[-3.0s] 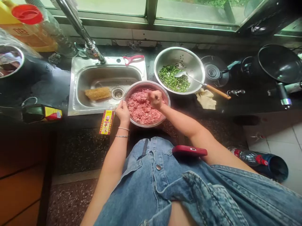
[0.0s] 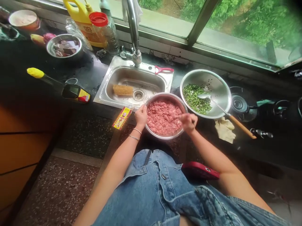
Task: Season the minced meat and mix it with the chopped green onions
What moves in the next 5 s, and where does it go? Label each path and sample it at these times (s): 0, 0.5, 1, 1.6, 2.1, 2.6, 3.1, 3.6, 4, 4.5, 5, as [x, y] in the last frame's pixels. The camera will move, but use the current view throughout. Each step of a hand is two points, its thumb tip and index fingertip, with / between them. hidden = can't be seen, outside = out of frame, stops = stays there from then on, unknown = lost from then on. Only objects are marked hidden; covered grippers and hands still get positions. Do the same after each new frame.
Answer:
yellow and red seasoning box: [122, 118] [122, 118] [122, 118] [122, 118] [122, 118] [122, 118] [124, 113] [145, 110] [150, 105] [151, 110] [151, 109]
pair of dark chopsticks: hidden [177, 122] [170, 128] [159, 116] [162, 116] [179, 124] [195, 126] stops

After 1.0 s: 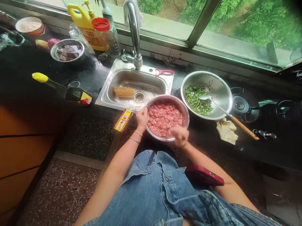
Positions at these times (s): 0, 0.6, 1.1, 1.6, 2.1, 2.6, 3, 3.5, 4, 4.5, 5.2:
yellow and red seasoning box: [123, 121] [123, 121] [123, 121] [123, 121] [125, 116] [145, 112] [150, 107] [151, 112] [152, 111] [152, 112] [155, 114]
pair of dark chopsticks: [170, 130] [159, 118] [162, 118] [180, 126] [196, 127] stops
right hand: [175, 127]/[175, 134] [167, 118]/[165, 126] [170, 121]/[167, 127] [184, 123]/[179, 130] [219, 134]/[222, 131] [171, 113]/[172, 114] [165, 108]/[164, 109] [164, 114]/[164, 115] [165, 111]/[165, 112] [165, 113]/[164, 113] [170, 113]/[169, 114]

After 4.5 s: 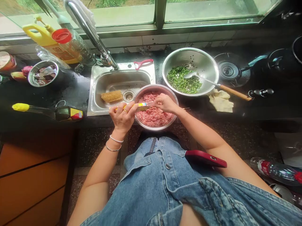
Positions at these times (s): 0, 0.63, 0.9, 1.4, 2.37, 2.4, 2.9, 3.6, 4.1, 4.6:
yellow and red seasoning box: [136, 107] [140, 108] [141, 109] [141, 107] [140, 106] [139, 107] [143, 107] [145, 108] [143, 108] [139, 110]
left hand: [132, 109]/[138, 105] [142, 110]/[141, 105] [146, 112]/[139, 109] [149, 108]/[139, 108] [144, 107]/[137, 108] [144, 107]/[137, 109] [147, 108]/[140, 109] [149, 109]/[142, 110] [149, 110]/[141, 110] [144, 113]/[140, 108]

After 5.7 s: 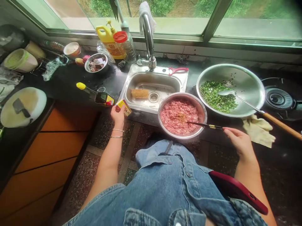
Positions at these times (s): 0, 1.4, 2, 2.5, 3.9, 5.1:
yellow and red seasoning box: [124, 108] [92, 99] [93, 98] stops
dark sauce bottle with yellow cap: [99, 97] [99, 97] [101, 96] [126, 106] [152, 120] [135, 109]
pair of dark chopsticks: [206, 125] [206, 125] [199, 124] [196, 122] [197, 122] [200, 121]
left hand: [124, 106]/[120, 107] [94, 106]/[86, 102] [92, 89]/[90, 88] [135, 94]/[131, 94] [175, 121]/[169, 117] [130, 90]/[130, 98]
right hand: [225, 130]/[224, 130] [220, 138]/[223, 136] [195, 120]/[194, 123] [197, 118]/[194, 120] [199, 119]/[196, 122] [205, 114]/[201, 126]

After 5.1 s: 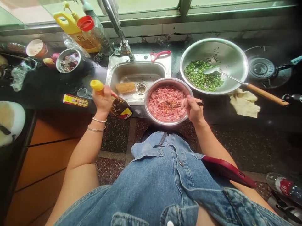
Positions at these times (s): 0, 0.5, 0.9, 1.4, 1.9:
dark sauce bottle with yellow cap: [116, 104] [83, 102] stops
pair of dark chopsticks: [186, 105] [182, 107] [186, 108] [175, 93] [177, 95]
left hand: [106, 84]/[110, 93] [62, 94]/[64, 95] [80, 104]/[71, 106] [147, 87]/[150, 91] [148, 88]/[151, 91]
right hand: [188, 96]/[186, 109] [184, 98]/[187, 112] [194, 96]/[193, 113] [173, 85]/[176, 96] [176, 82]/[179, 95]

